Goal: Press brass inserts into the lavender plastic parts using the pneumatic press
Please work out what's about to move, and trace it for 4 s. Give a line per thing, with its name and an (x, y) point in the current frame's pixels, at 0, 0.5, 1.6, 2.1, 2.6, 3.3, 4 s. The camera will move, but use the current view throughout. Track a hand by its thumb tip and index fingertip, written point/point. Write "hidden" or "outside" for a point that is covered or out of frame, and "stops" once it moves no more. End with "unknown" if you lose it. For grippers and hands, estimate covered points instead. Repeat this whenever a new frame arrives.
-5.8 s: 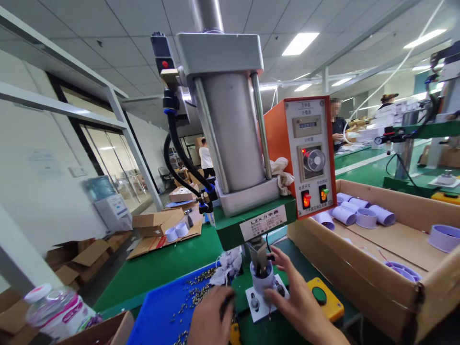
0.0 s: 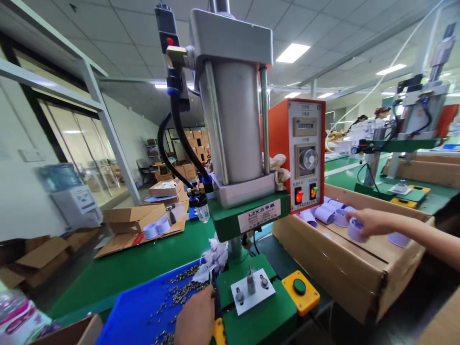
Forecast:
lavender plastic cylinder: (356, 229) (290, 229) (249, 272) stops
right hand: (354, 226)/(354, 219) (289, 234)/(282, 224) (250, 295)/(243, 265) (299, 291)/(294, 283) (252, 287)/(256, 246) (245, 285)/(246, 246) (251, 288)/(249, 250)

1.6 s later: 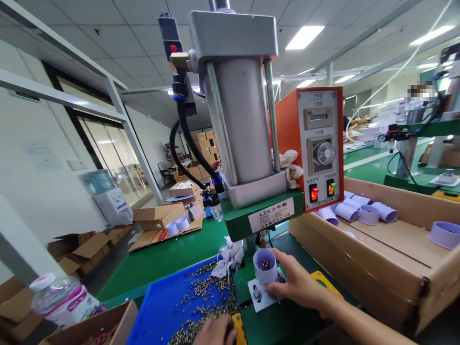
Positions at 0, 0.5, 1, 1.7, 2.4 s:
right hand: (266, 291)/(258, 262) (318, 290)/(313, 281) (269, 284)/(271, 243) (261, 281)/(260, 243) (267, 285)/(264, 247)

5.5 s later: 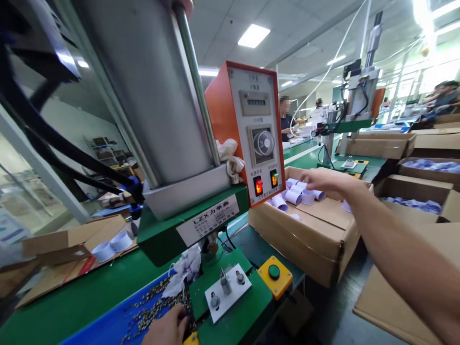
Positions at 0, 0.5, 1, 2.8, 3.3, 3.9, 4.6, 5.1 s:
lavender plastic cylinder: (308, 196) (298, 201) (289, 205) (222, 282) (223, 279) (223, 278) (221, 292) (221, 292)
left hand: (182, 317)/(189, 323) (176, 329)/(185, 329) (180, 332)/(185, 335) (188, 329)/(195, 323) (214, 270)/(214, 272) (222, 271)/(223, 269) outside outside

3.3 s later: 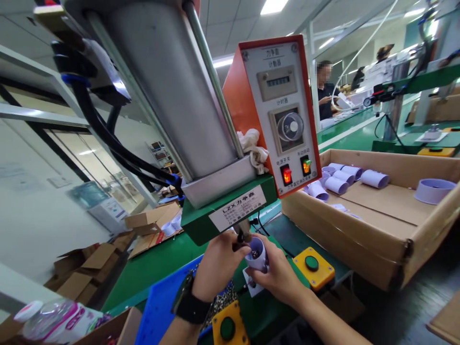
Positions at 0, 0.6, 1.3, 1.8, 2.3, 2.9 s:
lavender plastic cylinder: (257, 256) (257, 256) (255, 267) (255, 267) (255, 267) (267, 297)
left hand: (247, 248)/(248, 250) (255, 249)/(256, 248) outside/(241, 330) (228, 305)/(224, 300) (222, 301)/(231, 299) (224, 297)/(230, 295)
right hand: (253, 270)/(248, 238) (254, 270)/(248, 238) (316, 283)/(313, 270) (318, 281)/(314, 269) unknown

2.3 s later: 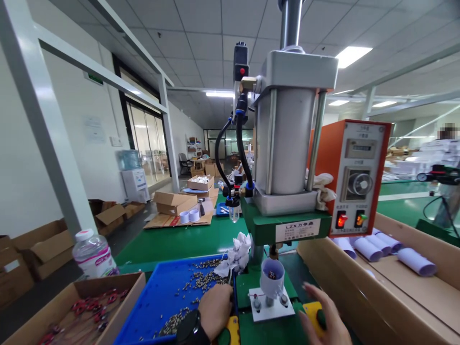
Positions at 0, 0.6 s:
lavender plastic cylinder: (272, 278) (282, 317)

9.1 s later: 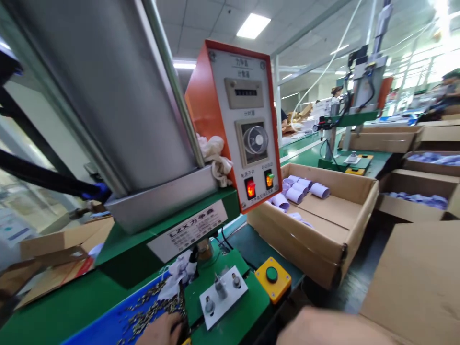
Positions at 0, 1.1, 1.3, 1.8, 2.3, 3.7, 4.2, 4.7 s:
lavender plastic cylinder: (321, 191) (277, 220) (224, 262) (214, 270) (216, 280) (217, 284) stops
left hand: (178, 326)/(186, 335) (171, 334)/(181, 338) (169, 338)/outside (171, 340)/outside (175, 335)/outside (171, 331)/(177, 337) unknown

